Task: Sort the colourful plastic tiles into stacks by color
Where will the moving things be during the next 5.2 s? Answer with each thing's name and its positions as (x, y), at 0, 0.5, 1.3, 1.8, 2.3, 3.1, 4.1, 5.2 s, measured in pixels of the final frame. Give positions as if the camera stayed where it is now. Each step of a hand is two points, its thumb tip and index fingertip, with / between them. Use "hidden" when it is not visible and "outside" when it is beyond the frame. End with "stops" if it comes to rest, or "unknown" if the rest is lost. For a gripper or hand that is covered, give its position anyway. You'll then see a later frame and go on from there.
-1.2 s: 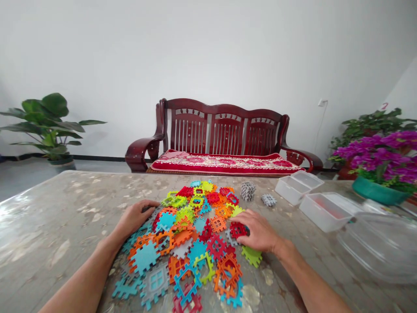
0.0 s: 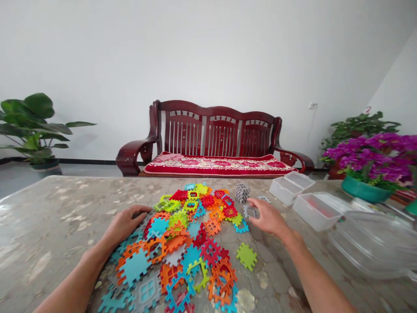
gray tile with a cutout: (251, 211) (253, 211) (255, 213) (265, 198) (264, 199) hidden (262, 200) (262, 200)
right hand: (254, 216)/(247, 200) (252, 215)/(255, 205) (260, 218)/(259, 205) (268, 202)/(273, 191) (264, 201)/(272, 192) (252, 202)/(250, 197) (213, 221)/(212, 207) (182, 258)/(187, 244)

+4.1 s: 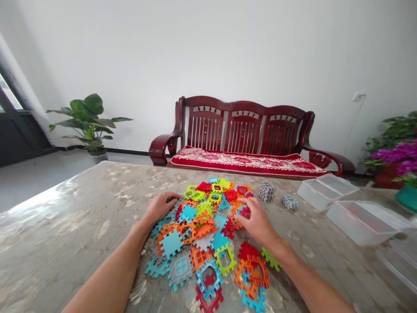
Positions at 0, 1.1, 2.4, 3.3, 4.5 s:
solid gray tile: (203, 242) (203, 237) (252, 205) (291, 199) (292, 199)
right hand: (238, 215)/(237, 202) (209, 245)/(214, 232) (253, 212)/(253, 202) (289, 201)/(296, 194) (290, 201)/(299, 195)

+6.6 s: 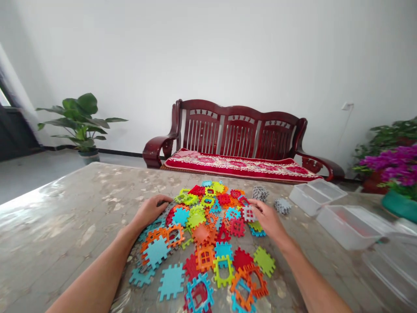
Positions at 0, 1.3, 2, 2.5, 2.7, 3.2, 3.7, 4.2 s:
gray window tile: (250, 212) (282, 203) stops
left hand: (169, 204)/(173, 202) (169, 204)/(171, 202) (170, 204)/(172, 203) (169, 204)/(172, 202) (169, 204)/(173, 202) (168, 204)/(173, 202) (168, 205)/(174, 202) (180, 201)/(185, 200)
right hand: (253, 208)/(247, 202) (280, 206)/(284, 196) (280, 208)/(291, 197) (291, 210)/(301, 207) (274, 249)/(273, 226) (238, 275)/(230, 249) (221, 224)/(221, 208) (198, 228)/(192, 211)

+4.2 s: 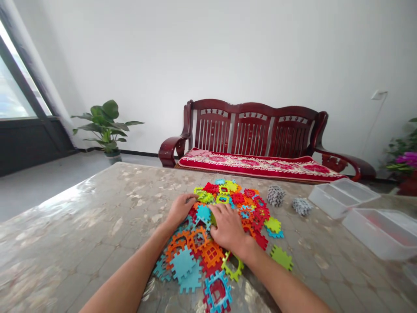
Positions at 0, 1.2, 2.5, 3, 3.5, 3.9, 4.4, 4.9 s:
gray window tile: hidden (188, 208) (190, 205) (192, 206) (214, 213) (236, 220) (238, 222) (242, 221)
left hand: (195, 199)/(199, 198) (187, 191)/(188, 186) (186, 214)/(188, 198) (189, 213)/(190, 200) (226, 205)/(235, 204) (226, 224)/(235, 203) (223, 222)/(229, 212) (232, 229)/(233, 213)
right hand: (214, 225)/(207, 208) (204, 242)/(198, 227) (251, 211)/(251, 201) (257, 210)/(253, 205) (257, 210)/(252, 202) (248, 221)/(244, 207) (239, 233)/(239, 209) (238, 232)/(239, 213)

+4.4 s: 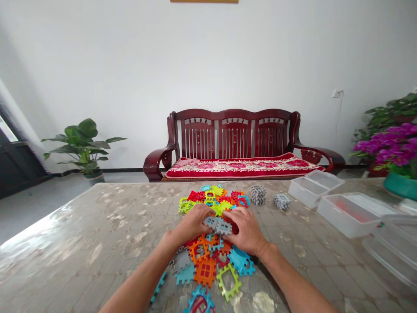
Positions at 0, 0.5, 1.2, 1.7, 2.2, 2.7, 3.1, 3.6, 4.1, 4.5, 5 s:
gray window tile: (222, 227) (225, 225) (234, 217) (270, 199) (284, 196) (284, 197) (283, 197) (281, 196) stops
left hand: (209, 229)/(214, 218) (217, 234)/(217, 218) (218, 230)/(217, 220) (174, 207)/(173, 202) (175, 215)/(178, 211) stops
right hand: (224, 238)/(223, 214) (222, 237)/(222, 218) (234, 224)/(230, 210) (272, 207)/(270, 195) (285, 200)/(282, 187) (280, 197)/(291, 191) (281, 197)/(289, 192) (278, 200)/(284, 190) (277, 203)/(283, 190) (248, 208)/(245, 201) (215, 226)/(210, 221)

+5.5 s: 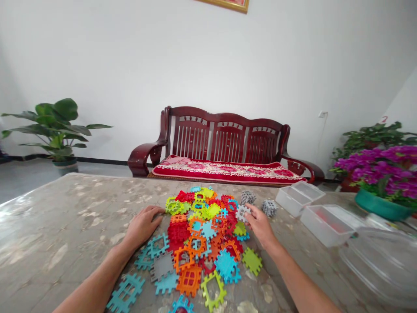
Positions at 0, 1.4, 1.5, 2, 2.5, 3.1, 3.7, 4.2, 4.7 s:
gray window tile: (243, 213) (269, 206) (270, 205) (271, 203) (270, 204) (270, 203) (266, 201) stops
right hand: (245, 213)/(243, 205) (266, 211)/(271, 198) (270, 207)/(274, 195) (267, 207)/(279, 197) (268, 211)/(279, 201) (268, 207)/(278, 199) (265, 209)/(273, 205) (255, 220)/(253, 211) (221, 234)/(219, 211)

